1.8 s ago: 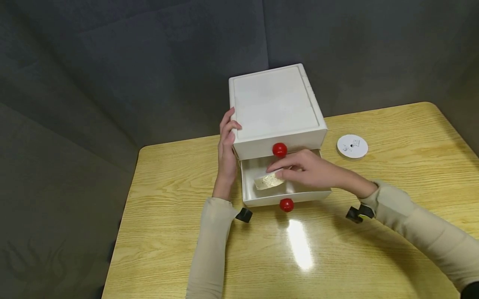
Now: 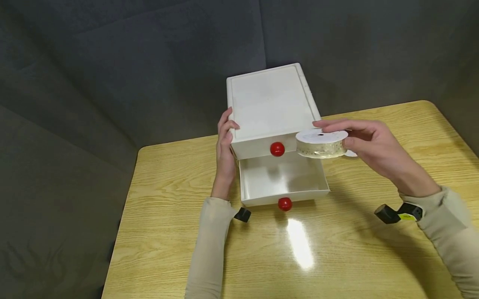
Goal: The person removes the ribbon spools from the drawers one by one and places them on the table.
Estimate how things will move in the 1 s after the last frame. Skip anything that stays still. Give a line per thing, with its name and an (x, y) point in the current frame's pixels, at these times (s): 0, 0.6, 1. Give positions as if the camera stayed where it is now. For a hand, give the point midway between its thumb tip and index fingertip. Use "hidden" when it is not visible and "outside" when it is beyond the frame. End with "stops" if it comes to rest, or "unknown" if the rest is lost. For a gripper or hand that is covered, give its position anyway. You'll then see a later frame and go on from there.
gold patterned ribbon spool: (322, 143) (338, 139) (354, 134)
right hand: (327, 138) (344, 135) (360, 132)

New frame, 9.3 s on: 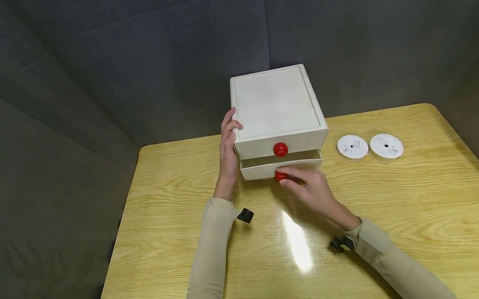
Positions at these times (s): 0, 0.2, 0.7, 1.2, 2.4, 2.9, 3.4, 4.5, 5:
white drawer with red knob: hidden hidden (277, 173) (277, 173) (277, 173) (279, 173) (279, 173) (280, 179) (282, 183)
right hand: (278, 176) (277, 173) (277, 168) (278, 167) (274, 179) (273, 179) (273, 178) (275, 188) (278, 198)

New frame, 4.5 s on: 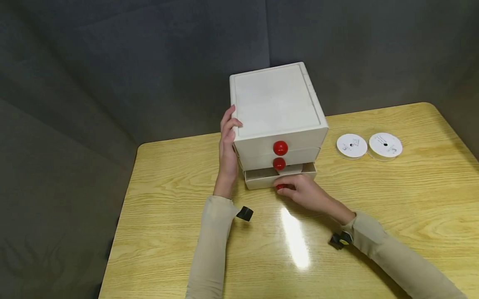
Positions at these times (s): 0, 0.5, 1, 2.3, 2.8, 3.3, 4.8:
white drawer with red knob: (280, 178) (282, 182) (283, 186) (285, 192) stops
right hand: (274, 187) (277, 197) (278, 205) (281, 219) (283, 220) (278, 188) (263, 181)

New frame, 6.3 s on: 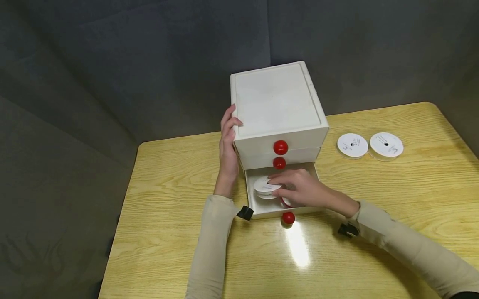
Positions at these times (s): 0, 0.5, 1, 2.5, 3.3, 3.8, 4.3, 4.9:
white ribbon spool: (269, 187) (280, 186) (299, 178) (365, 162) (384, 168) (389, 167) (389, 169) (379, 166)
right hand: (270, 186) (282, 186) (301, 181) (360, 165) (378, 167) (384, 169) (385, 176) (366, 169)

